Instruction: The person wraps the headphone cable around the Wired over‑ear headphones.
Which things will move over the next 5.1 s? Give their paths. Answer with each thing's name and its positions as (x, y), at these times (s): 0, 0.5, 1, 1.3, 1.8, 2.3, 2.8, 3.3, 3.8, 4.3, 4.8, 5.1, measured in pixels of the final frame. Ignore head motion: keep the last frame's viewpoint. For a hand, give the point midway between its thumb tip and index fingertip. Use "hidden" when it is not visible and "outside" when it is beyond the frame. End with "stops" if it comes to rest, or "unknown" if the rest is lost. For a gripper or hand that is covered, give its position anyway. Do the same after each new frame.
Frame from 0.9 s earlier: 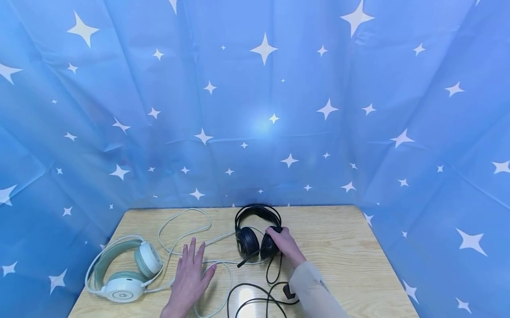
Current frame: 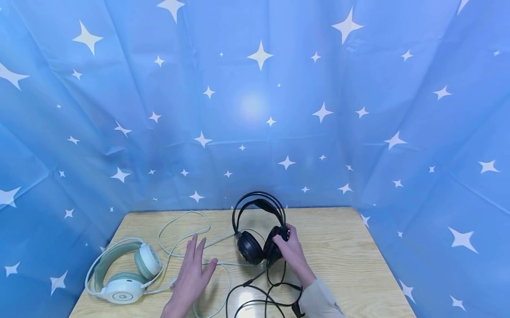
black over-ear headphones: (260, 233) (257, 245) (254, 252) (254, 252) (255, 254) (255, 255) (254, 253) (246, 248) (245, 246) (238, 247) (243, 254) (244, 256)
black headphone cable: (265, 292) (265, 292) (265, 292) (265, 292) (265, 292) (265, 292) (265, 292) (272, 285) (272, 287) (274, 285) (279, 287) (282, 288)
left hand: (216, 249) (233, 212) (244, 226) (242, 224) (236, 233) (239, 237) (240, 229) (231, 223) (227, 222) (217, 223) (225, 226) (223, 230)
right hand: (286, 231) (285, 240) (281, 248) (282, 247) (282, 248) (282, 248) (281, 247) (295, 255) (292, 238) (293, 249) (283, 231) (275, 234)

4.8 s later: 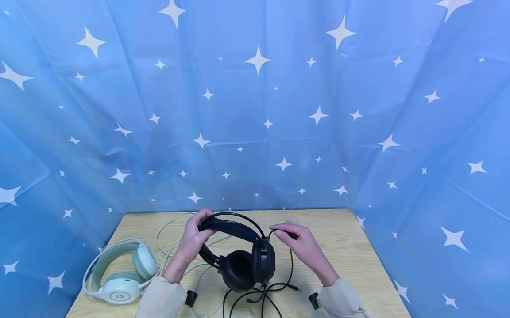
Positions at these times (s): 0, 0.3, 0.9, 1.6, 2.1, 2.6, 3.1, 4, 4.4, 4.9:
black over-ear headphones: (240, 253) (241, 254) (246, 260) (250, 232) (254, 218) (252, 218) (245, 217) (238, 226) (239, 233) (237, 239)
black headphone cable: (276, 285) (278, 286) (276, 302) (265, 292) (264, 294) (264, 294) (265, 294) (276, 285) (278, 285) (286, 285)
left hand: (222, 225) (221, 229) (217, 229) (213, 223) (217, 217) (216, 219) (213, 217) (216, 221) (220, 223) (219, 225)
right hand: (279, 230) (272, 233) (275, 241) (270, 243) (265, 259) (255, 257) (260, 264) (281, 253) (290, 254) (296, 244)

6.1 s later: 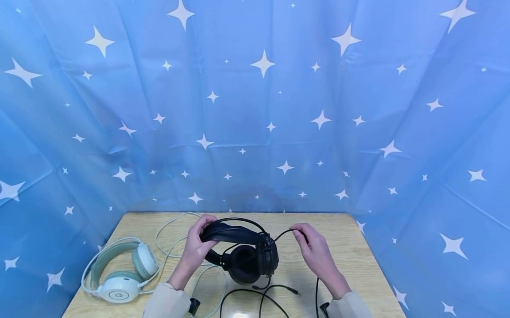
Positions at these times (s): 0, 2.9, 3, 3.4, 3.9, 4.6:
black over-ear headphones: (242, 251) (245, 234) (245, 232) (241, 231) (243, 223) (243, 227)
black headphone cable: (277, 286) hidden hidden (262, 293) (250, 266) (247, 269)
left hand: (225, 231) (209, 229) (210, 227) (204, 226) (210, 223) (215, 226)

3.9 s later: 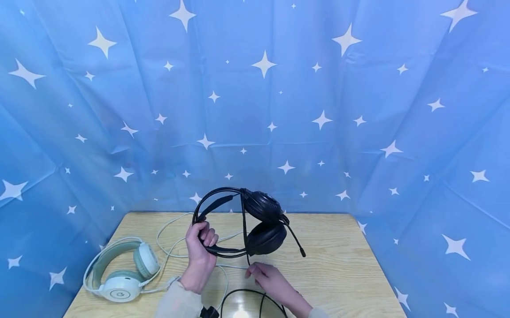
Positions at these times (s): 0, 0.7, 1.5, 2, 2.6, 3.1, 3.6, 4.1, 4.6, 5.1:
black over-ear headphones: (244, 223) (244, 227) (249, 235) (251, 237) (245, 242) (241, 244) (245, 246) (246, 247) (249, 249) (251, 255)
black headphone cable: (250, 266) (247, 268) (260, 292) (262, 293) (271, 294) (283, 286) (291, 281) (290, 270) (293, 266) (296, 250)
left hand: (211, 223) (215, 225) (228, 227) (233, 226) (227, 229) stops
right hand: (254, 273) (250, 280) (256, 271) (258, 268) (272, 274) (292, 265) (297, 242) (295, 234) (295, 228) (288, 222)

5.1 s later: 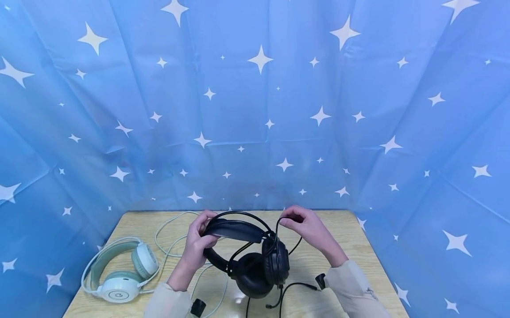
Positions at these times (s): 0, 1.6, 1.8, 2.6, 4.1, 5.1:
black over-ear headphones: (249, 254) (264, 239) (264, 236) (259, 225) (250, 226) (249, 237)
black headphone cable: (295, 248) (262, 254) (264, 251) (258, 243) (261, 257) (273, 257)
right hand: (286, 220) (262, 244) (260, 247) (252, 264) (265, 267) (282, 265)

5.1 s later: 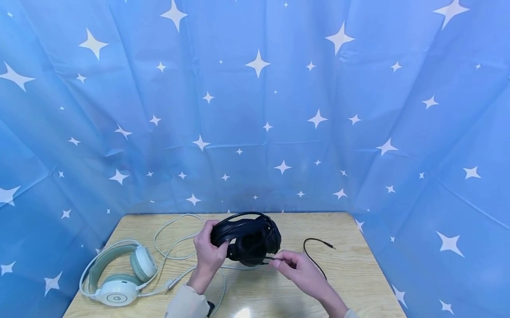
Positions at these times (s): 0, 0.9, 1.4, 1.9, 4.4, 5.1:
black over-ear headphones: (247, 238) (245, 247) (245, 251) (246, 255) (252, 228) (248, 224)
black headphone cable: (271, 259) (279, 247) (277, 242) (275, 241) (252, 230) (247, 228)
left hand: (230, 231) (231, 234) (230, 236) (229, 236) (215, 226) (213, 224)
right hand: (280, 266) (293, 250) (289, 241) (289, 238) (265, 266) (250, 278)

